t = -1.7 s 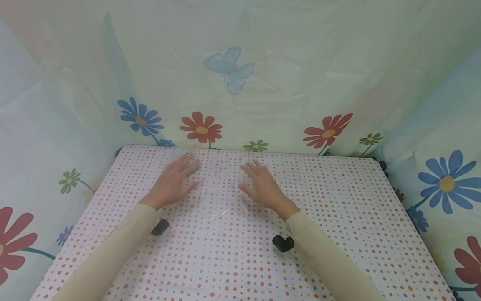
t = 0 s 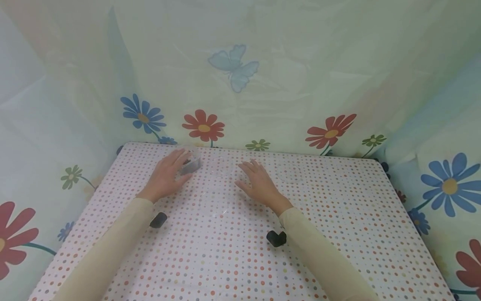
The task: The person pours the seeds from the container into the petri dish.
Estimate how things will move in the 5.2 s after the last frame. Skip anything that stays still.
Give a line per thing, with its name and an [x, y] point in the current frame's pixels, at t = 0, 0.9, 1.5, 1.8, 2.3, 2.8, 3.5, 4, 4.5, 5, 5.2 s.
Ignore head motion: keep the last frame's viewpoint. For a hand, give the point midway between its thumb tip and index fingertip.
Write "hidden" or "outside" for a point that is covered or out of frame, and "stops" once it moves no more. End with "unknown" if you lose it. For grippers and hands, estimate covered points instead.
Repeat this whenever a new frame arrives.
left hand: [201, 164] [197, 161] [194, 159] [193, 159] [193, 158] stops

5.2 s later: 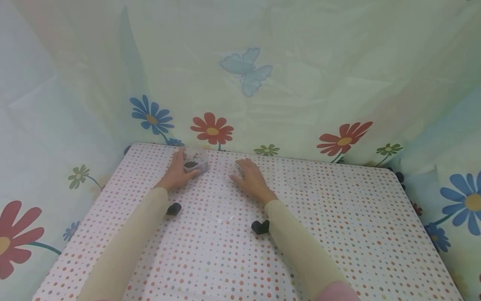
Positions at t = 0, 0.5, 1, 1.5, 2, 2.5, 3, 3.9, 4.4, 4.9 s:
left hand: [203, 158] [202, 159] [203, 158] [202, 158] [205, 158] [207, 155] [207, 155] [209, 157] [211, 157] [216, 157]

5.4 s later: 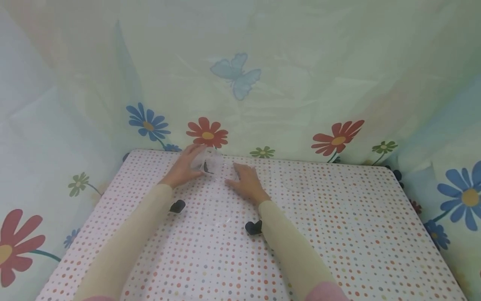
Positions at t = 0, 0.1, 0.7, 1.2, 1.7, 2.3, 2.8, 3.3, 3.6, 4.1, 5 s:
small clear plastic seed container: [204, 161] [206, 162] [208, 160] [211, 160] [212, 159] [215, 159] [216, 159] [219, 160] stops
left hand: [216, 159] [217, 160] [221, 159] [223, 159] [225, 158] [226, 159] [227, 159] stops

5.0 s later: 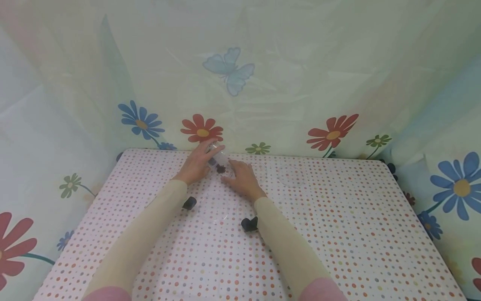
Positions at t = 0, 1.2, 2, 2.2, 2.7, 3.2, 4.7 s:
small clear plastic seed container: [216, 156] [216, 155] [213, 156] [212, 156] [213, 154] [216, 155] [226, 156]
left hand: [226, 155] [226, 154] [220, 153] [220, 152] [222, 152] [227, 152] [237, 153]

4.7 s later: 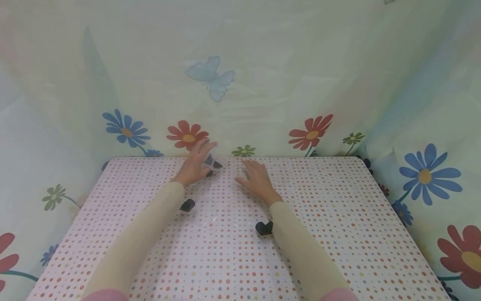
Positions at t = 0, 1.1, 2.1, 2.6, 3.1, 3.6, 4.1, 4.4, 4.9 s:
small clear plastic seed container: [213, 159] [216, 160] [216, 161] [217, 160] [220, 160] [223, 161] [226, 162] [227, 162] hidden
left hand: [223, 155] [226, 156] [227, 156] [227, 156] [231, 156] [232, 157] [235, 158] [236, 158] unknown

